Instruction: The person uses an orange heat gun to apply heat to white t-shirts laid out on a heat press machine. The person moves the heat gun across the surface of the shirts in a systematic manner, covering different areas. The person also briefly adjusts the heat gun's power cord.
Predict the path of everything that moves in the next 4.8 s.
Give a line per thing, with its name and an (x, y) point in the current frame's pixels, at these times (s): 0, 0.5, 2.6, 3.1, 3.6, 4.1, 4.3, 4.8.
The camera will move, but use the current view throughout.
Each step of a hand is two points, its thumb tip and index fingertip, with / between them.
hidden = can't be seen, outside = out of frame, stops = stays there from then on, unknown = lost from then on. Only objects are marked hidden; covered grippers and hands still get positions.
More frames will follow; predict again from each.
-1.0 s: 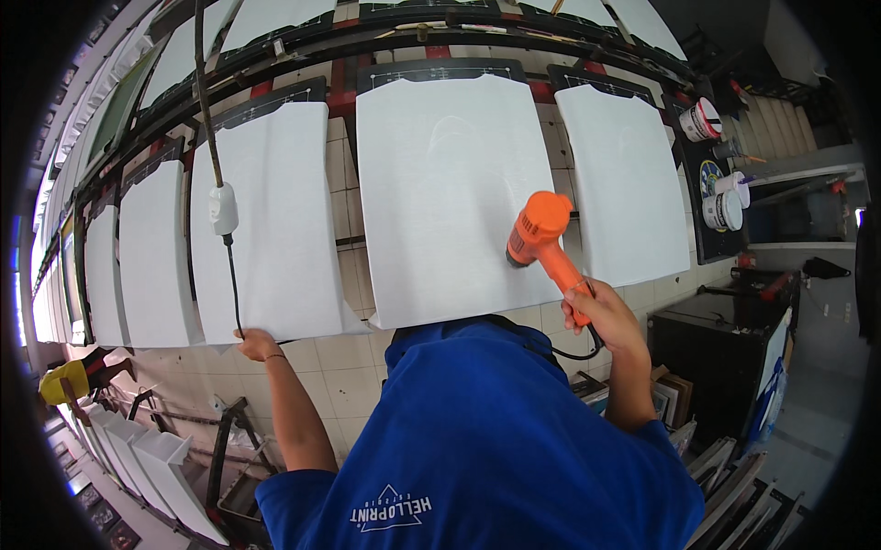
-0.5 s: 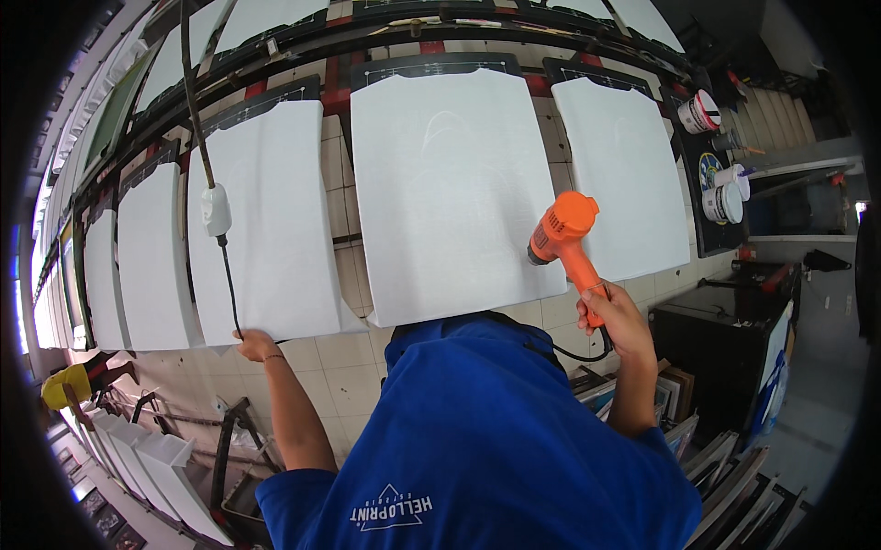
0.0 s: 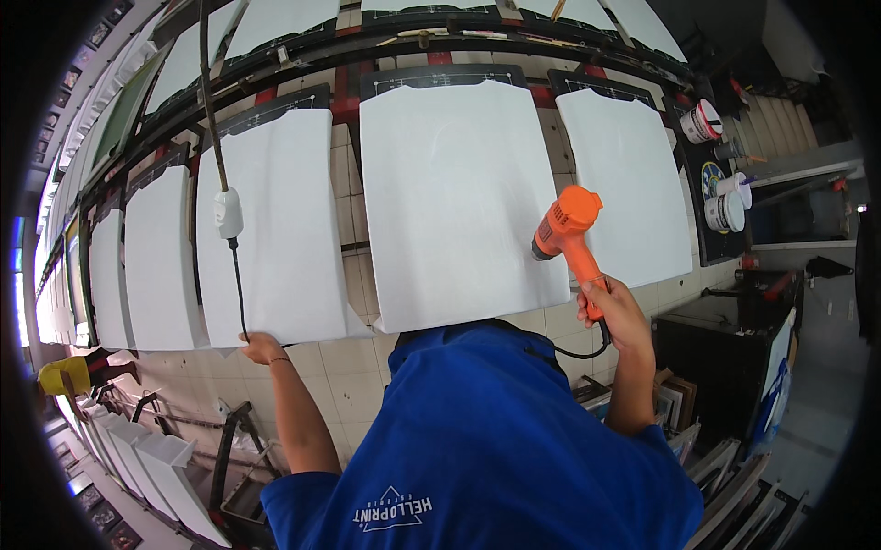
orange heat gun: (570, 231) (547, 186) (183, 154) (180, 176) (173, 185) (165, 169) (167, 163) (174, 201)
power cord with white plug socket: (231, 235) (245, 233) (179, 265) (183, 265) (188, 270) (180, 264) stops
left hand: (239, 334)/(252, 344) (245, 331)/(258, 343) (159, 342)/(160, 352) stops
right hand: (586, 283)/(582, 288) (546, 239)/(545, 244) (186, 177)/(199, 184) (185, 203)/(199, 207) (179, 213)/(192, 216) (170, 193)/(184, 199) (173, 190)/(185, 195) (180, 235)/(192, 237)

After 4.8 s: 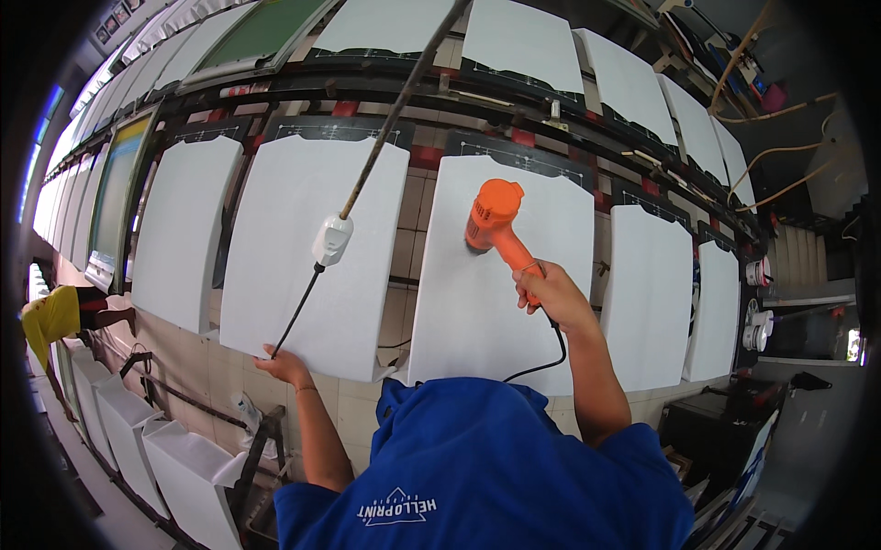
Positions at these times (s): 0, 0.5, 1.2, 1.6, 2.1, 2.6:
orange heat gun: (497, 224) (544, 197) (557, 193) (570, 208) (597, 207) (596, 198)
right hand: (515, 275)/(516, 280) (549, 243)/(548, 254) (559, 237)/(558, 245) (573, 250)/(572, 259) (590, 245)/(586, 254) (588, 232)/(584, 241)

